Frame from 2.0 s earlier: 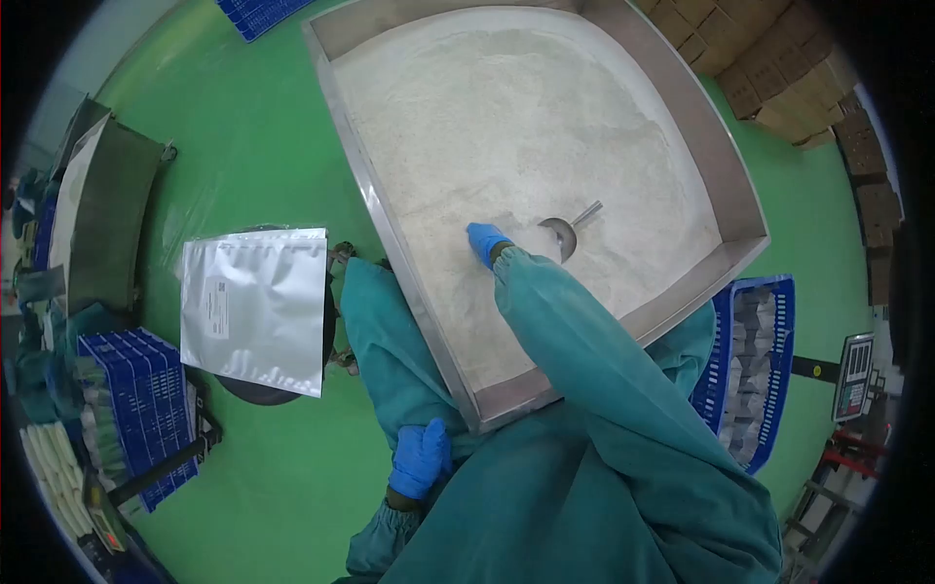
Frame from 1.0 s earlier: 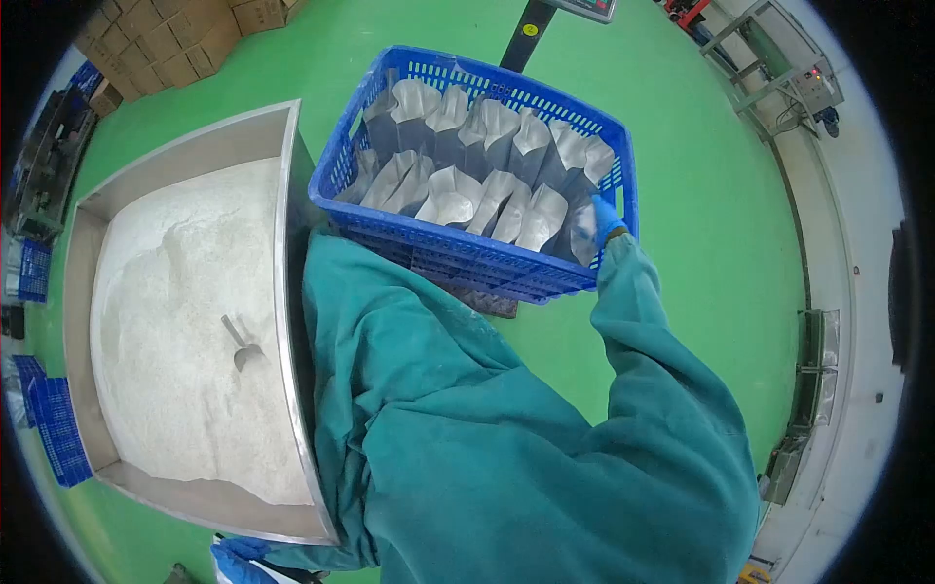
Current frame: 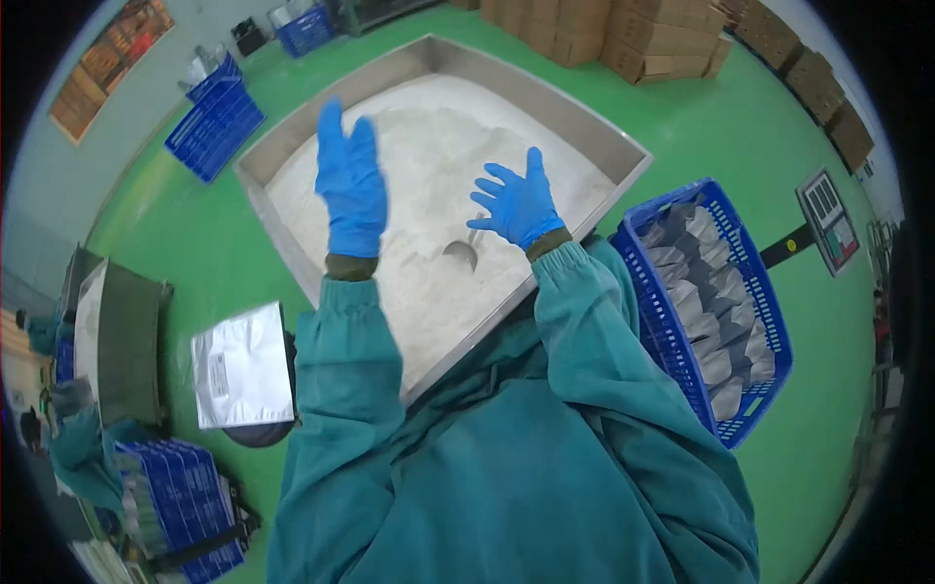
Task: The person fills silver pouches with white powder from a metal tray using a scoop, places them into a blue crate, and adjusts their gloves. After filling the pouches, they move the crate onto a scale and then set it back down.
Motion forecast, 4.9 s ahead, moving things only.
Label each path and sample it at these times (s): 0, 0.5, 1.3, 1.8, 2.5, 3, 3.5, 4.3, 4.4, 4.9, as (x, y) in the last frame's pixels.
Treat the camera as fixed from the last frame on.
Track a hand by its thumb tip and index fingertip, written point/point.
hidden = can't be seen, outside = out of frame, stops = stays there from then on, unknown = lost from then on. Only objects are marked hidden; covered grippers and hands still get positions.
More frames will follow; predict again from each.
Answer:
left hand: (373, 143)/(353, 117) (480, 231)/(475, 225) (491, 236)/(485, 231) (514, 233)/(508, 228) (493, 217)/(485, 217) (502, 234)/(495, 230) (523, 299)/(534, 286) (552, 347)/(551, 334) (573, 349)/(569, 339) (507, 284)/(499, 269)
right hand: (537, 147)/(486, 164) (501, 120)/(453, 138) (475, 138)/(458, 137) (492, 119)/(476, 122) (453, 194)/(468, 182) (460, 232)/(467, 221) (451, 376)/(449, 350) (459, 472)/(448, 454) (453, 471)/(448, 453) (527, 118)/(474, 120)

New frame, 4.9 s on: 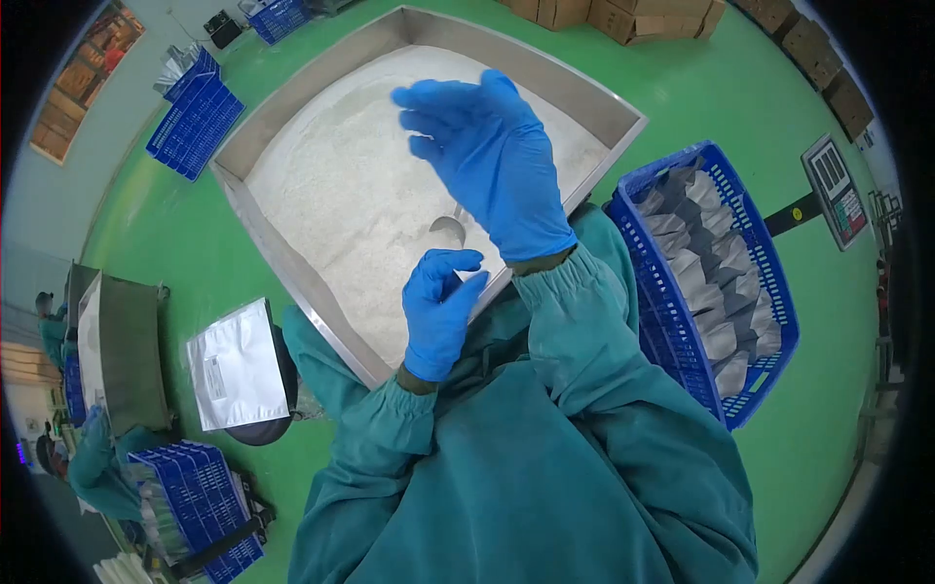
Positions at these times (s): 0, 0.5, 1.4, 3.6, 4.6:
left hand: (484, 273)/(474, 257) (488, 261)/(479, 248) (469, 262)/(441, 228) (370, 190)/(343, 146) (275, 379)/(246, 375)
right hand: (481, 84)/(414, 96) (485, 91)/(436, 96) (604, 103)/(482, 57) (434, 158)/(364, 158) (382, 271)/(390, 267)

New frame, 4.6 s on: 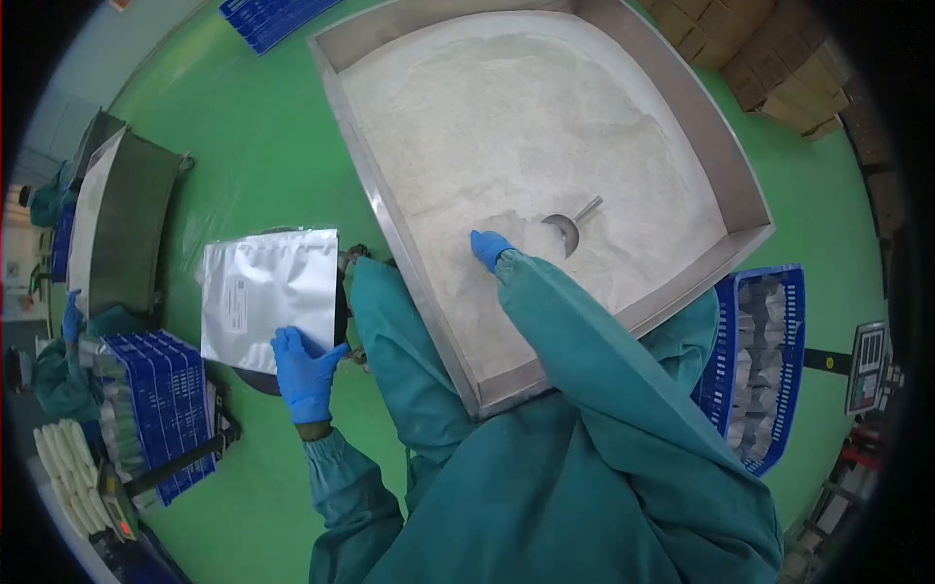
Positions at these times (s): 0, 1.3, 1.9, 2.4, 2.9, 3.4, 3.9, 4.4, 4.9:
metal scoop: (562, 231) (562, 231) (562, 230) (599, 69) (531, 21) (533, 165) (620, 143) (567, 237) (595, 185)
silver foil pouch: (270, 298) hidden (443, 72) (430, 60) (428, 52) (422, 62) (426, 66) (440, 90) (446, 193)

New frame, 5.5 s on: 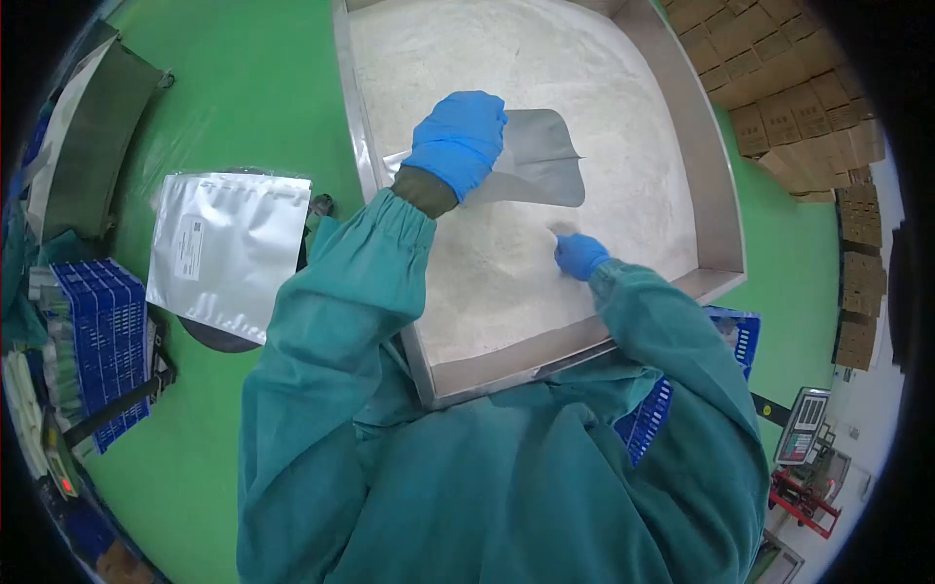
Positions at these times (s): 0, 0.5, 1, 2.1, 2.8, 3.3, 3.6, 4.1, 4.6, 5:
metal scoop: (552, 237) (605, 159) (557, 248) (545, 218) stops
silver foil pouch: (519, 161) (515, 182) (518, 157) (504, 157) (681, 411) (832, 436) (809, 473) (784, 419) (720, 343) (727, 343)
left hand: (502, 119)/(485, 120) (517, 124)/(507, 127) (503, 114)/(493, 118) (456, 147)/(440, 141) (655, 410)/(608, 426) unknown
right hand: (564, 250)/(569, 250) (668, 157)/(675, 167) (573, 238)/(577, 237) (584, 132)/(596, 158) (748, 363)/(734, 371) (847, 436)/(851, 410) (831, 467)/(827, 473) (810, 439)/(810, 440) (728, 354)/(729, 359) (737, 364)/(729, 366)

